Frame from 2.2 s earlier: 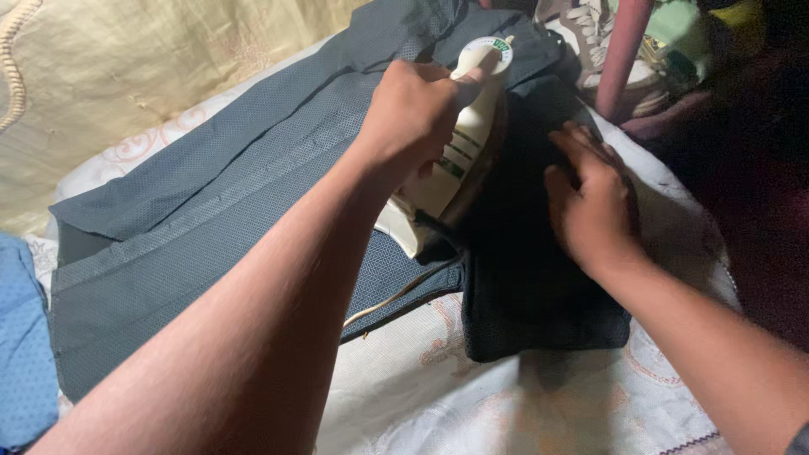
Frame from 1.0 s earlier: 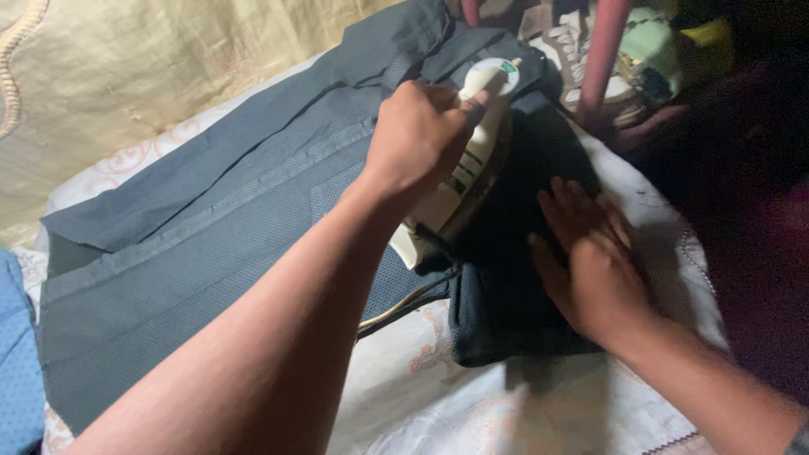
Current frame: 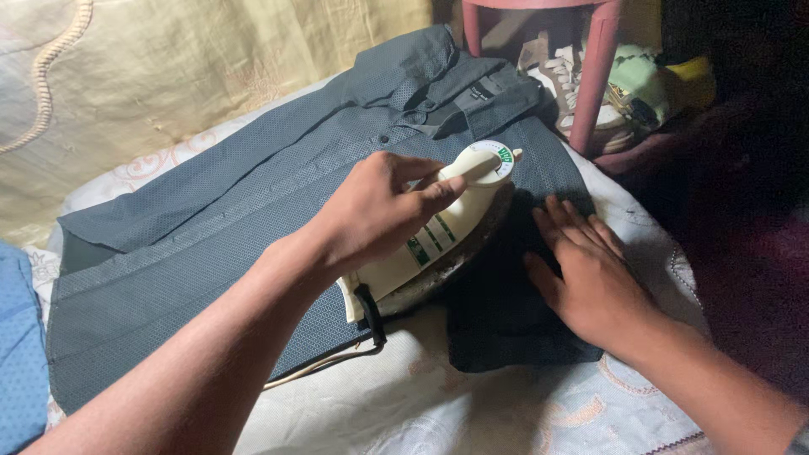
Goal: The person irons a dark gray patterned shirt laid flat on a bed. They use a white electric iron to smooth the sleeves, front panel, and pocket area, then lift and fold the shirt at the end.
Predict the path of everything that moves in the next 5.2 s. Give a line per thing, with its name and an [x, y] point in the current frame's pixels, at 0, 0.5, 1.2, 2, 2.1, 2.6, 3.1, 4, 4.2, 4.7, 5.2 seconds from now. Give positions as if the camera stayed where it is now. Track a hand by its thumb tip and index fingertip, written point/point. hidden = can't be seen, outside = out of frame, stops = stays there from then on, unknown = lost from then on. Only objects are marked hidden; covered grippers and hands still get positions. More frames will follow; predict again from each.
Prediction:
white electric iron: [427, 235] [460, 205] [452, 206] [464, 177] [457, 190] [459, 225] [495, 180] [447, 225] [418, 243] [337, 312] [324, 291]
left hand: [466, 181]/[450, 180] [492, 149]/[464, 183] [483, 148]/[464, 180] [495, 117]/[481, 135] [490, 127]/[473, 147] [500, 177]/[463, 208] [528, 132]/[517, 133] [483, 171]/[477, 176] [466, 183]/[459, 191] [349, 244]/[345, 229] [323, 230]/[323, 223]
right hand: [531, 260]/[542, 208] [531, 317]/[541, 241] [529, 297]/[545, 244] [517, 296]/[551, 270] [517, 296]/[543, 260] [518, 300]/[542, 264] [521, 300]/[557, 289] [509, 300]/[535, 258] [513, 300]/[532, 254] [486, 257]/[498, 218] [435, 237]/[438, 193]

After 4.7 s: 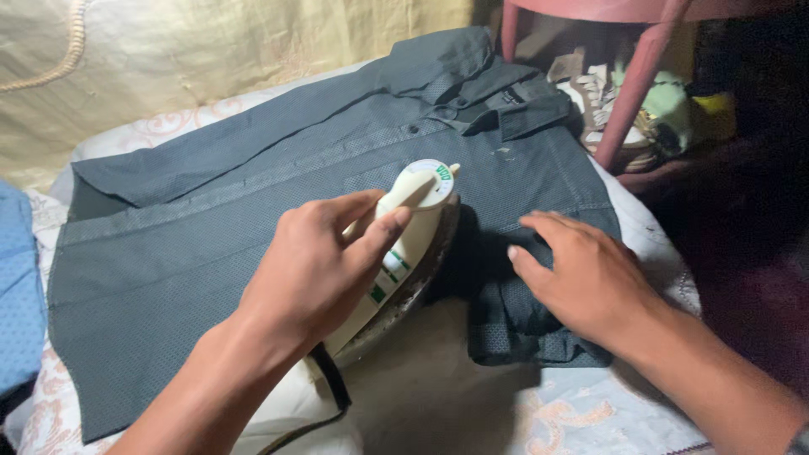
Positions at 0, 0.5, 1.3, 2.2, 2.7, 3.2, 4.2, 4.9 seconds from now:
white electric iron: [375, 278] [360, 259] [367, 202] [380, 206] [384, 204] [357, 271] [367, 199] [345, 251]
left hand: [401, 212]/[388, 201] [371, 198]/[364, 194] [376, 128]/[365, 139] [388, 137]/[377, 172] [389, 144]/[389, 131] [362, 232]/[347, 184] [364, 122]/[377, 108] [344, 175]/[368, 165]
right hand: [513, 249]/[526, 215] [460, 226]/[467, 185] [457, 226]/[467, 188] [456, 225]/[465, 188] [458, 227]/[465, 190] [456, 225]/[456, 192] stops

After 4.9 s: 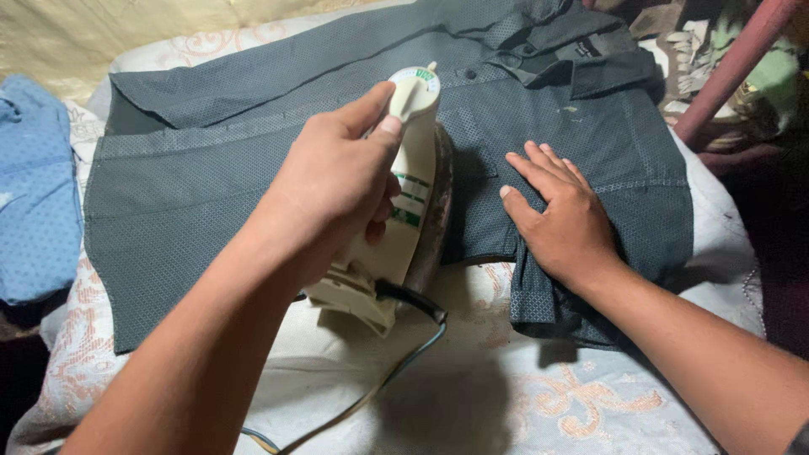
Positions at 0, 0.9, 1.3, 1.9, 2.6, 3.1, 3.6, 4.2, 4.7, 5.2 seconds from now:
white electric iron: [389, 202] [411, 159] [386, 229] [396, 193] [399, 160] [377, 188] [380, 124] [371, 189] [367, 207] [365, 177]
left hand: [401, 116]/[425, 109] [420, 76]/[431, 47] [389, 152]/[390, 107] [401, 123]/[399, 77] [399, 91]/[399, 46] [375, 116]/[370, 73] [370, 44]/[380, 25] [363, 116]/[353, 73] [360, 134]/[346, 93] [360, 98]/[358, 57]
right hand: [507, 192]/[510, 156] [507, 195]/[512, 161] [494, 184]/[500, 152] [463, 191]/[462, 153] [466, 187]/[462, 157] [465, 187]/[460, 156] [466, 186]/[459, 158] [465, 190]/[460, 159] [458, 183]/[455, 157] [436, 192]/[454, 147]

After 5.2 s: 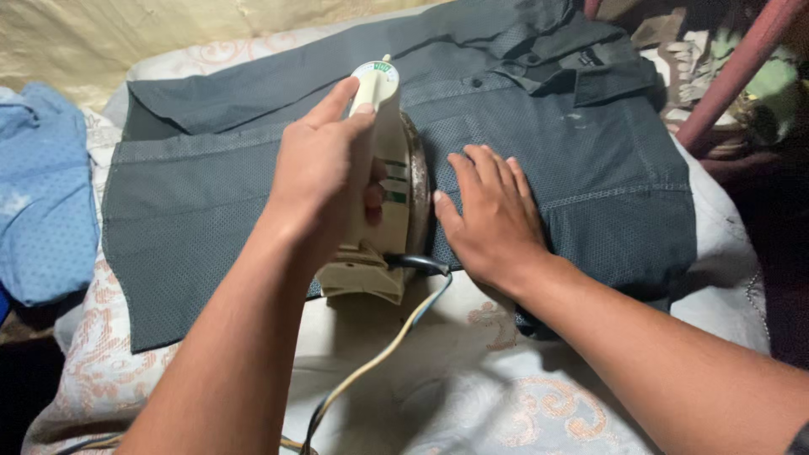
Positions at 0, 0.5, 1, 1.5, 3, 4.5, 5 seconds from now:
white electric iron: [374, 183] [367, 196] [361, 188] [354, 149] [328, 188] [257, 233] [187, 261]
left hand: [370, 109]/[367, 70] [365, 124]/[364, 86] [352, 114]/[356, 81] [348, 69]/[366, 61] [314, 105]/[329, 84] [233, 153]/[244, 115] [156, 181]/[155, 146]

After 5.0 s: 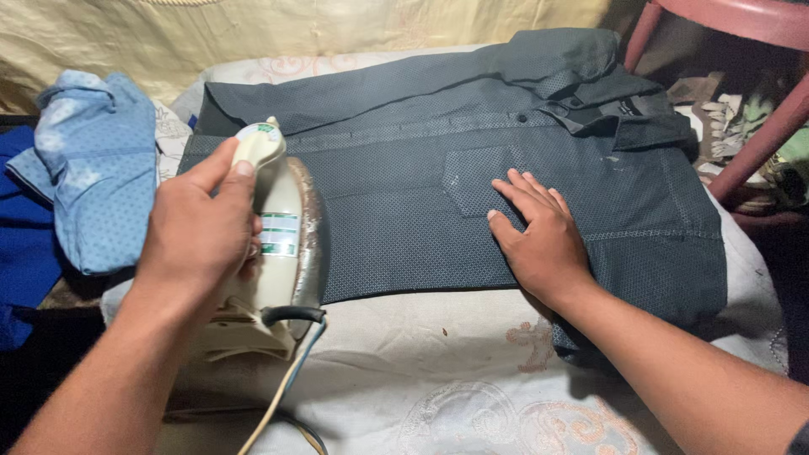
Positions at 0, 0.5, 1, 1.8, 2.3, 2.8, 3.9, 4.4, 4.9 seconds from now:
white electric iron: [259, 243] [211, 248] [87, 235] [116, 245] [124, 235] [124, 240] [122, 237] [101, 225] [101, 225]
left hand: [249, 168]/[246, 137] [194, 171]/[186, 145] [35, 165]/[24, 134] [118, 197]/[104, 211] [128, 180]/[100, 199] [146, 170]/[132, 136] [160, 174]/[124, 127] [251, 179]/[230, 142] [332, 242]/[314, 201]
right hand: [492, 216]/[496, 184] [491, 215]/[495, 184] [491, 215]/[495, 184] [489, 213]/[493, 182] [489, 211]/[492, 180] [487, 212]/[491, 181] [491, 212]/[495, 181] [493, 214]/[496, 183] [503, 304]/[524, 227]

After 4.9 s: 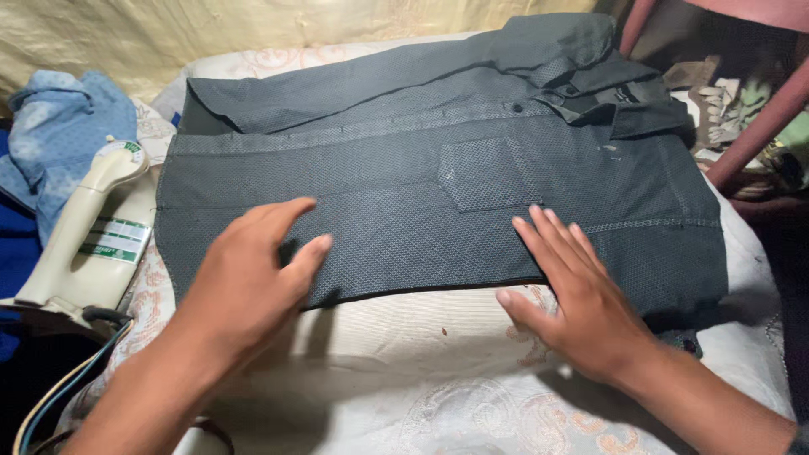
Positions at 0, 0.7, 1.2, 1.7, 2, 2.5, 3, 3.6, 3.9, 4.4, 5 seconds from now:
dark gray patterned shirt: [442, 174] [442, 174] [439, 174] [437, 161] [439, 156] [437, 152] [435, 160] [436, 169] [434, 177] [432, 184] [433, 199]
left hand: [325, 240]/[305, 198] [277, 325]/[266, 280] [269, 303]/[267, 280] [234, 273]/[240, 257] [229, 273]/[233, 257] [212, 270]/[225, 244] [221, 259]/[225, 241] [224, 246]/[236, 231] [235, 238]/[243, 235] [242, 243]/[238, 256] [243, 262]/[227, 280]
right hand: [502, 297]/[521, 218] [603, 348]/[597, 268] [670, 294]/[625, 266] [689, 221]/[641, 190] [689, 204]/[666, 205] [690, 198]/[652, 170] [643, 204]/[594, 200] [608, 202]/[588, 208] [606, 205]/[603, 218] [603, 211]/[599, 221] [618, 224]/[604, 233]

